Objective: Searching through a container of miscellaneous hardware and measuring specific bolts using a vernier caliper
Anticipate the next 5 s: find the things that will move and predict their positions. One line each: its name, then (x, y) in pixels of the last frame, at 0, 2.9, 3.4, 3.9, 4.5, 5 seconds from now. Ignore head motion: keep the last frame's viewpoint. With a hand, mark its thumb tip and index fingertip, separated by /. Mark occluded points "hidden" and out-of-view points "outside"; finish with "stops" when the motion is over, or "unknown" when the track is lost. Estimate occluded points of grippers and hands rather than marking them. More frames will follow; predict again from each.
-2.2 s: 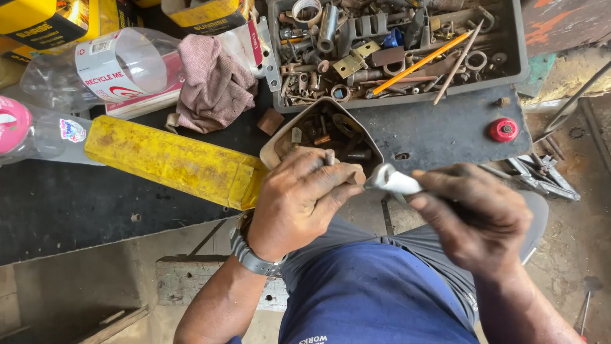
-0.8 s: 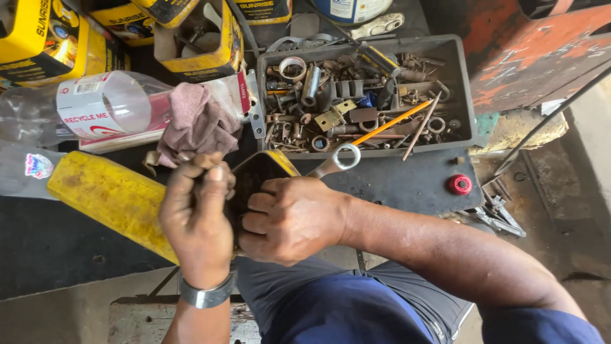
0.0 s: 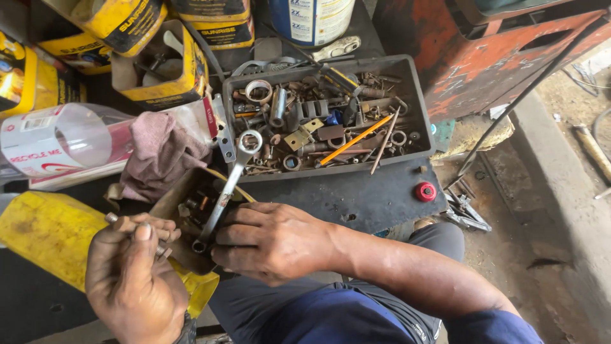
steel vernier caliper: hidden hidden hidden (457, 179) (356, 179) (360, 212)
rusty brown hex bolt: (153, 230) (291, 226) (287, 226) (292, 230) (300, 231) (303, 256)
gray-brown hex bolt: (134, 234) (284, 234) (283, 244) (286, 239) (289, 233) hidden
left hand: (144, 230)/(136, 225) (295, 241)/(296, 211) (287, 234)/(296, 209) (290, 235)/(295, 219) (303, 246)/(305, 217) (300, 267)/(307, 240)

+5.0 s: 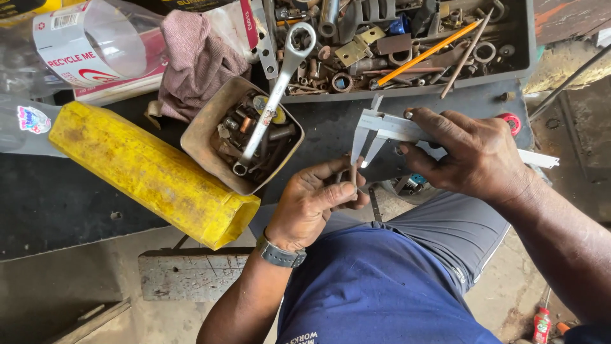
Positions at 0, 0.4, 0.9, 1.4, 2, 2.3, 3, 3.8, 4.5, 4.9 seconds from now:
steel vernier caliper: (425, 133) (432, 148) (433, 148) (438, 147) (435, 153) (443, 156) (413, 166) (462, 161) (451, 138) (431, 144)
rusty brown hex bolt: (353, 178) (358, 183) (356, 187) (357, 184) (358, 179) (368, 176) (382, 194) (401, 178) (394, 170) (388, 177)
gray-brown hex bolt: hidden hidden hidden hidden hidden (345, 174) (362, 185) (365, 166) (365, 157) (370, 158)
left hand: (350, 188)/(359, 162) (354, 195)/(362, 170) (354, 202)/(362, 175) (356, 200)/(363, 172) (362, 198)/(361, 172) (368, 197)/(371, 175) (384, 204)/(385, 188) (387, 182)/(385, 183) (394, 175)/(378, 173) (391, 179)/(381, 167)
right hand: (408, 144)/(414, 114) (399, 162)/(405, 123) (397, 164)/(403, 120) (398, 163)/(406, 120) (399, 166)/(404, 128) (408, 165)/(418, 131) (390, 185)/(393, 195) (422, 169)/(413, 177) (421, 154)/(415, 167) (403, 158)/(407, 164)

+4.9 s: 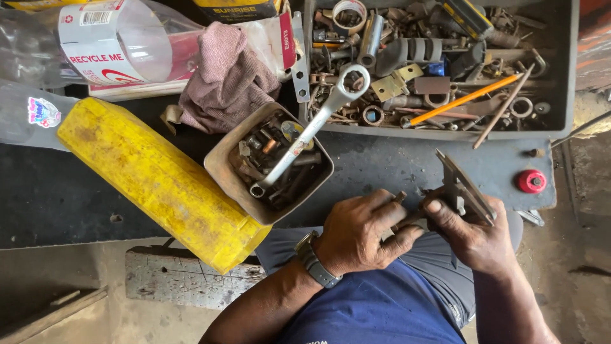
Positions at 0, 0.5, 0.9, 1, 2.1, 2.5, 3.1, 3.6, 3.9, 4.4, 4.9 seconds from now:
steel vernier caliper: (460, 194) (457, 199) (462, 206) (473, 209) (456, 165) (464, 170) (482, 196) (425, 224) (360, 238) (355, 221) (351, 224)
rusty brown hex bolt: (411, 220) hidden hidden hidden (420, 161) stops
gray-brown hex bolt: (397, 201) hidden hidden hidden (367, 161) stops
square yellow container of hardware: (269, 162) (269, 162) (269, 162) (269, 162) (269, 162) (269, 162) (269, 162) (269, 162) (293, 172) (309, 180) (312, 171)
left hand: (419, 229)/(409, 213) (419, 223)/(401, 214) (423, 217)/(402, 213) (424, 214)/(403, 212) (372, 189)/(374, 153) (357, 242)/(367, 227) (378, 251)/(388, 229) (226, 154)/(206, 118) (248, 162)/(238, 156) (274, 185)/(269, 174) (306, 146)/(293, 151)
right hand: (429, 205)/(431, 209) (426, 210)/(420, 203) (431, 215)/(421, 204) (434, 216)/(423, 207) (431, 181)/(430, 171) (434, 183)/(432, 174) (446, 201)/(445, 192) (409, 230)/(407, 221) (358, 243)/(352, 211) (358, 229)/(351, 206) (366, 229)/(347, 209)

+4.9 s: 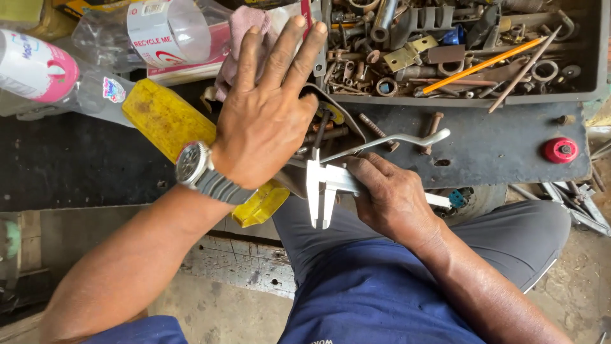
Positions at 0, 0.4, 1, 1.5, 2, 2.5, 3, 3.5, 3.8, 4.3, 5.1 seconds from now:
square yellow container of hardware: (320, 137) (316, 136) (315, 132) (304, 132) (304, 137) (304, 136) (304, 137) (301, 136) (302, 137) (310, 137) (313, 123)
long rusty bolt: hidden hidden (312, 113) (279, 134) (269, 158) (270, 156) (264, 155) (284, 126) stops
small abrasive disc on a shank: (331, 113) (331, 113) (331, 113) (331, 113) (331, 113) (331, 113) (331, 113) (331, 113) (331, 113) (331, 113) (313, 112)
left hand: (310, 107)/(298, 111) (311, 97)/(298, 99) (297, 123)/(277, 118) (268, 147)/(254, 137) (266, 169)/(255, 161) (269, 167)/(263, 157) (268, 164)/(261, 154) (267, 147)/(246, 103) (304, 209)/(257, 119) (312, 198)/(293, 136) (315, 138)/(328, 138)
right hand: (369, 190)/(348, 167) (356, 186)/(346, 168) (360, 186)/(348, 166) (363, 186)/(346, 167) (368, 187)/(348, 164) (365, 183)/(348, 166) (363, 185)/(346, 164) (360, 183)/(345, 164) (363, 182)/(346, 164) (364, 185)/(354, 164) (359, 195)/(330, 162)

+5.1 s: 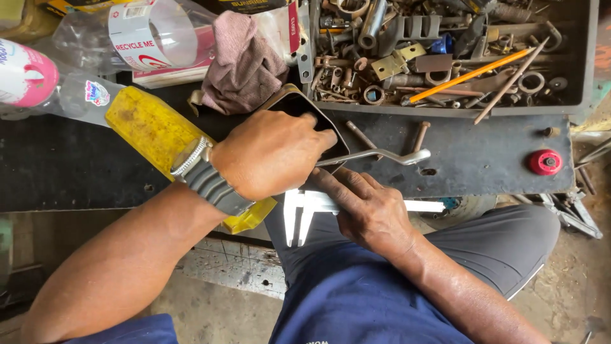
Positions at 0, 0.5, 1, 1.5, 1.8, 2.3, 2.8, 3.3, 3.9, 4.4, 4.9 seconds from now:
steel vernier caliper: (344, 204) (344, 200) (340, 199) (337, 199) (337, 198) (331, 208) (326, 199) (322, 198) (340, 173) (387, 160) (400, 159)
square yellow container of hardware: (301, 134) (296, 140) (291, 142) (295, 140) (296, 139) (294, 141) (280, 137) (280, 140) (266, 127) stops
small abrasive disc on a shank: (297, 129) (285, 127) (248, 119) (269, 151) (277, 138) stops
small round metal nut: hidden hidden hidden hidden hidden hidden hidden hidden (262, 176) (331, 186) (335, 182)
left hand: (303, 148)/(317, 147) (266, 136)/(278, 118) (220, 121)/(227, 109) (246, 165)/(260, 155) (258, 184)/(260, 172) (281, 140)/(286, 141) (276, 125)/(276, 138) (273, 116)/(278, 118) (252, 180)/(262, 169) (325, 206)/(331, 181) (347, 186)/(339, 172)
right hand: (348, 204)/(319, 172) (352, 200)/(322, 172) (355, 203)/(322, 171) (356, 199)/(322, 172) (350, 200)/(325, 172) (339, 211)/(314, 179) (308, 196)/(295, 172) (308, 194)/(292, 169) (327, 177)/(319, 149) (346, 176)/(341, 168) (371, 167)/(361, 167)

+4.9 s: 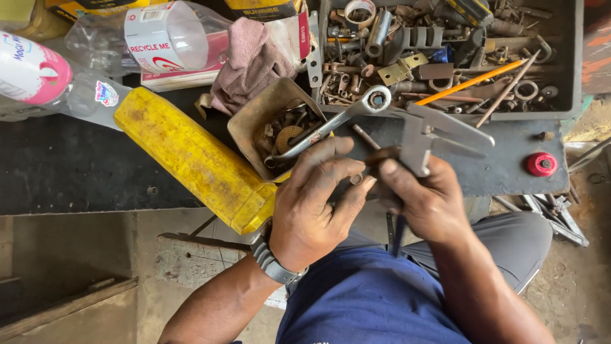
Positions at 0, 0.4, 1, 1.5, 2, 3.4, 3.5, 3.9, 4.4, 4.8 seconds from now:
silver ring wrench: (327, 127) (327, 127) (327, 127) (327, 127) (327, 125) (452, 127) (427, 132) (370, 148) (388, 69) (375, 68)
steel vernier caliper: (415, 158) (450, 158) (432, 180) (421, 164) (408, 165) stops
small round metal nut: (356, 178) (342, 171) (335, 185) (346, 184) (334, 188) (263, 206) (245, 189) (222, 135) (233, 137) (238, 142)
left hand: (367, 182)/(361, 167) (351, 175)/(345, 160) (342, 191)/(340, 173) (353, 186)/(348, 170) (341, 189)/(336, 172) (275, 208)/(270, 189) (252, 198)/(255, 177) (226, 145)/(222, 129) (236, 146)/(240, 133) (242, 152)/(238, 138)
right hand: (386, 166)/(376, 167) (435, 178)/(452, 152) (381, 176)/(384, 156) (383, 158)/(386, 152) (345, 122)/(343, 114) (521, 145)/(505, 133) (482, 152)/(475, 143) (401, 165)/(403, 161) (422, 68)/(396, 74) (403, 92)/(394, 83)

